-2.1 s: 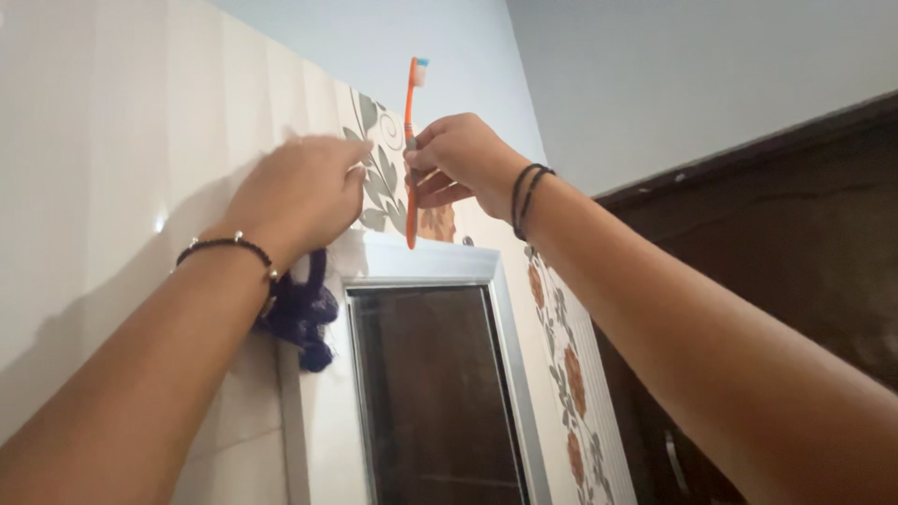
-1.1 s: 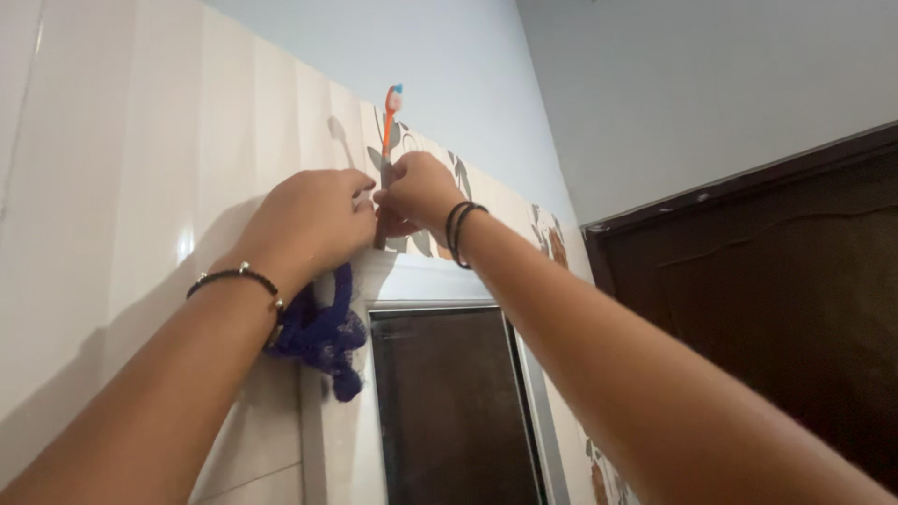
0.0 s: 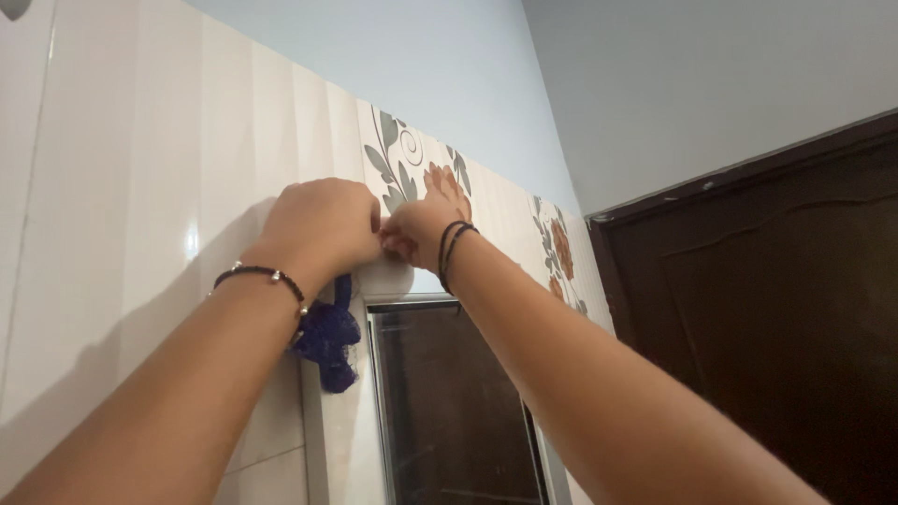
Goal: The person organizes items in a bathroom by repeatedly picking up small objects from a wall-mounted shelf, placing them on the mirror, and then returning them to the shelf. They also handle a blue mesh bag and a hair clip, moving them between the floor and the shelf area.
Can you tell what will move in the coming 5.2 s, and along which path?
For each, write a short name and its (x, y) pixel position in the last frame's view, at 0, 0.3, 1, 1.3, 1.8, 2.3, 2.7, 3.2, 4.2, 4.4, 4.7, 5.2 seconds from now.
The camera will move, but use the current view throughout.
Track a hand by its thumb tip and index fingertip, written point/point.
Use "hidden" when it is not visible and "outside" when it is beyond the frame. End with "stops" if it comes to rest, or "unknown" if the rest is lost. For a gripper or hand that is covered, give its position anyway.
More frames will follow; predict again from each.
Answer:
left hand: (370, 240)/(370, 233) (363, 243)/(371, 242) (364, 246)/(377, 241) (376, 247)/(378, 235) (408, 297)/(398, 288) (486, 388)/(486, 346) outside/(537, 420) outside outside outside outside outside
right hand: (386, 231)/(393, 214) (390, 242)/(411, 209) (390, 240)/(396, 237) (400, 234)/(409, 236) (441, 250)/(458, 265) (512, 387)/(507, 346) (554, 502)/(551, 449) outside outside outside outside outside

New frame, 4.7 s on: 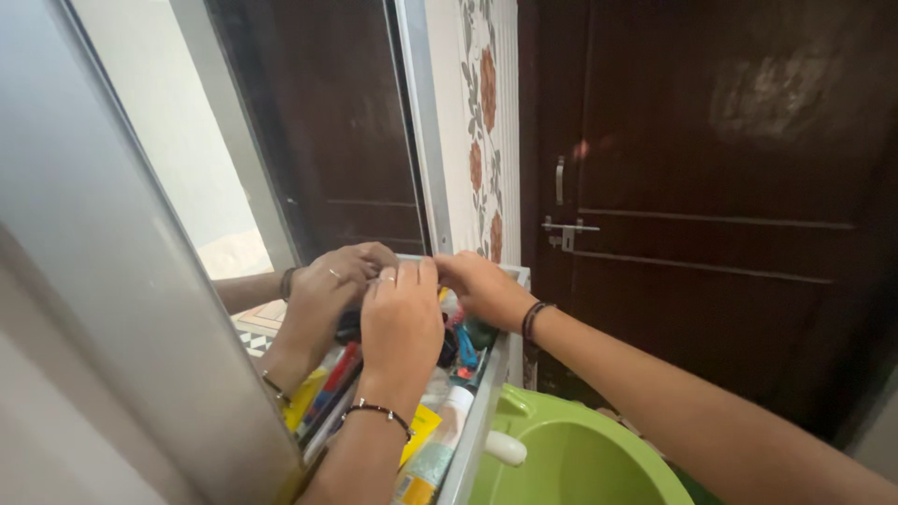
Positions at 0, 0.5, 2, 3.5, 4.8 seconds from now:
green and black toothbrush: hidden (419, 230) hidden outside outside
left hand: (432, 291)/(427, 270) (407, 222)/(404, 174) unknown
right hand: (445, 291)/(425, 268) (426, 246)/(420, 228) outside outside outside

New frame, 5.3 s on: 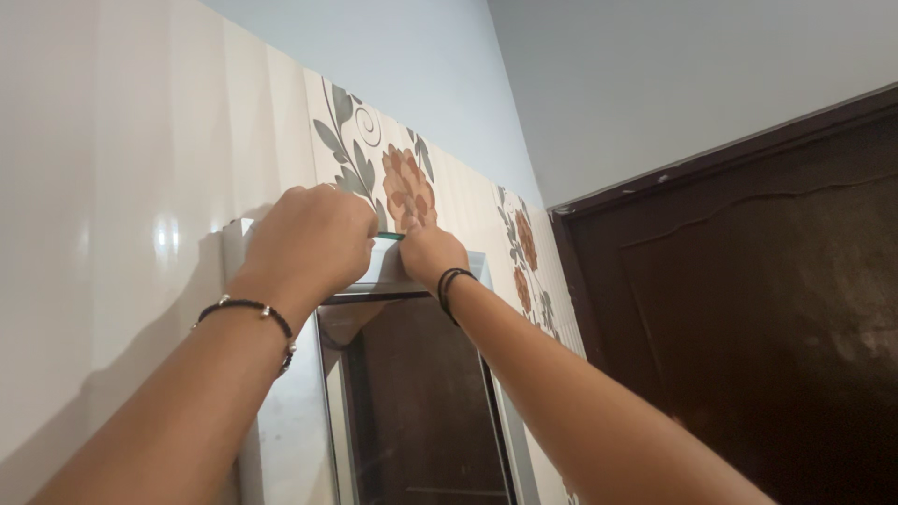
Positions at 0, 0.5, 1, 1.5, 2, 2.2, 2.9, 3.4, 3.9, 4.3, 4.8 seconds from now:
left hand: (356, 238)/(363, 245) (368, 257)/(373, 244) (362, 258)/(374, 233) (358, 228)/(369, 180) (463, 364)/(459, 291) (487, 430)/(483, 354) outside outside outside outside outside
right hand: (413, 225)/(415, 228) (412, 227)/(414, 240) (414, 228)/(426, 250) (441, 248)/(459, 261) (460, 361)/(461, 302) (482, 440)/(467, 387) outside outside outside outside outside

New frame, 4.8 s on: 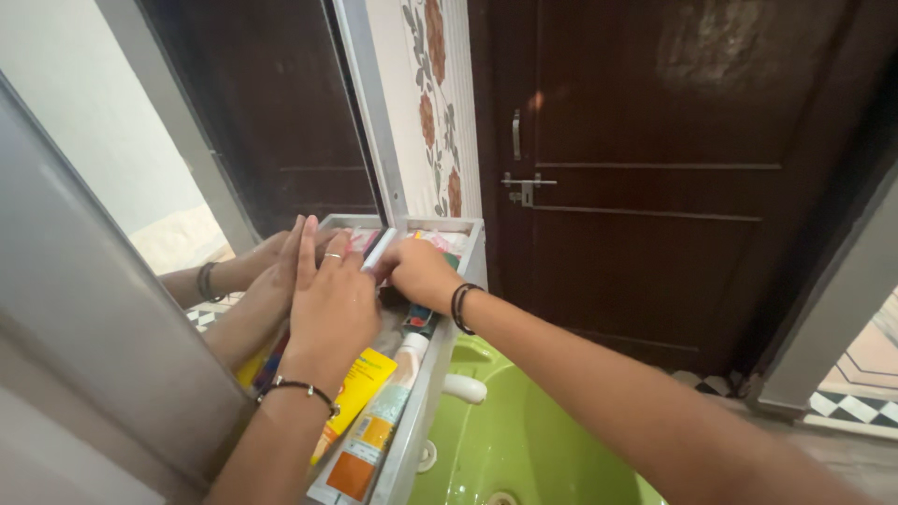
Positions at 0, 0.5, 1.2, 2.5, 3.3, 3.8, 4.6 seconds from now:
pink and yellow toothbrush pair: (406, 239) (426, 247) hidden hidden hidden hidden hidden
left hand: (366, 287)/(360, 275) (361, 286)/(357, 271) (287, 137)/(271, 115) unknown
right hand: (393, 277)/(377, 276) (383, 286)/(370, 281) (315, 145)/(291, 118) unknown

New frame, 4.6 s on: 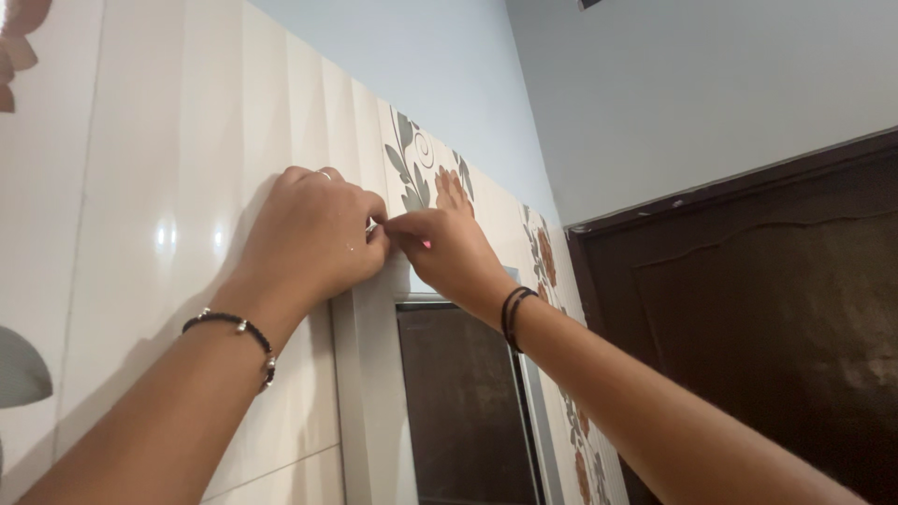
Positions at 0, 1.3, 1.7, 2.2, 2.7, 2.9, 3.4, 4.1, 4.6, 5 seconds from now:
pink and yellow toothbrush pair: (425, 243) (417, 270) (417, 270) (417, 270) hidden hidden hidden hidden hidden hidden
left hand: (378, 234)/(373, 228) (369, 235)/(374, 202) (403, 299)/(413, 225) (486, 428)/(485, 332) outside/(525, 454) outside outside outside outside outside
right hand: (400, 238)/(385, 228) (407, 278)/(405, 199) (430, 328)/(435, 227) (487, 432)/(485, 336) outside/(506, 465) outside outside outside outside outside

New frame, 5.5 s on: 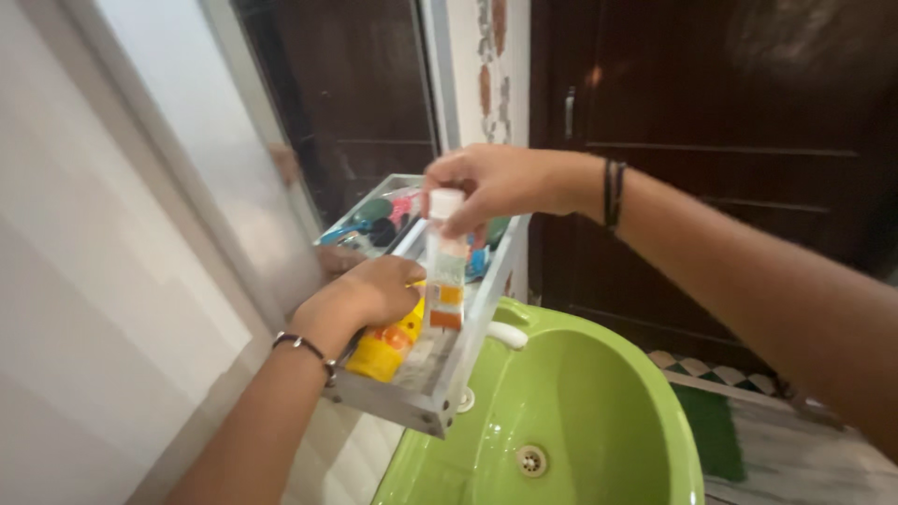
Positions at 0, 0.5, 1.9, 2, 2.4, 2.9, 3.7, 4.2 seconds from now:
white Dant Kanti toothpaste tube: (448, 262) (422, 300) (450, 326) stops
yellow sunscreen tube: (389, 338) (398, 343) (410, 335) stops
blue plastic clip: (477, 261) (477, 261) (482, 231) (488, 218) (498, 169) (474, 175) (478, 186) (476, 189)
small teal and red tube: hidden hidden hidden (491, 246) (486, 203) (483, 193) (478, 179) (478, 179)
black hair clip: (440, 225) (440, 225) (473, 229) (466, 227) (459, 167) (460, 177) hidden hidden
left hand: (415, 293)/(420, 277) (421, 319)/(420, 292) (478, 246)/(456, 225) (475, 252)/(458, 228) (472, 195)/(465, 189) (453, 195)/(457, 190) (468, 210)/(459, 208) (468, 217)/(467, 182)
right hand: (450, 239)/(432, 224) (424, 325)/(409, 285) (489, 251)/(472, 239) (492, 242)/(479, 232) (499, 189)/(493, 183) (482, 179)/(473, 173) (486, 188)/(488, 170) (495, 192)/(494, 189)

